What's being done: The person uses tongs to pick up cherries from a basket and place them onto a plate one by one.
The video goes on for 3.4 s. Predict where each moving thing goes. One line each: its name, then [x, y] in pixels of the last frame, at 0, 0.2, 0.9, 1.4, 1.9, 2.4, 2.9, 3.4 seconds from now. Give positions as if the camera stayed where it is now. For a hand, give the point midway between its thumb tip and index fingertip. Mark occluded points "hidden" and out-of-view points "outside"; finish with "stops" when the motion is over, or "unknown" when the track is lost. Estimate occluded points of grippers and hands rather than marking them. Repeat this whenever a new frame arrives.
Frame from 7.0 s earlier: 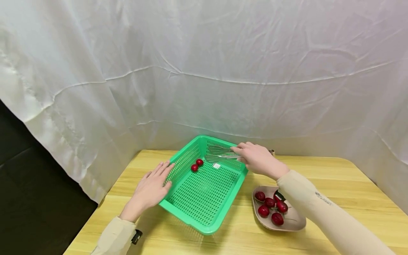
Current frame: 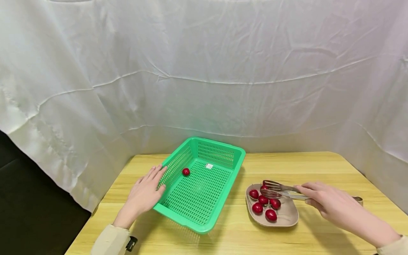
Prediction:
metal tongs: [298, 193] [298, 193] [297, 190] [287, 180] [275, 166] [252, 161] [234, 157] hidden
right hand: [300, 195] [302, 194] [300, 192] [290, 182] [277, 168] [254, 162] [236, 159] unknown

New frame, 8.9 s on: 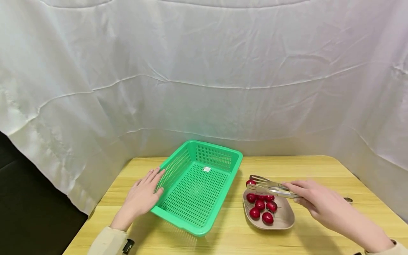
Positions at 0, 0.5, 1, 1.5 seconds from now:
metal tongs: [286, 191] [285, 206] [286, 206] hidden
red cherry: [251, 184] [251, 201] [250, 204] [251, 205]
right hand: [289, 193] [289, 207] [290, 207] unknown

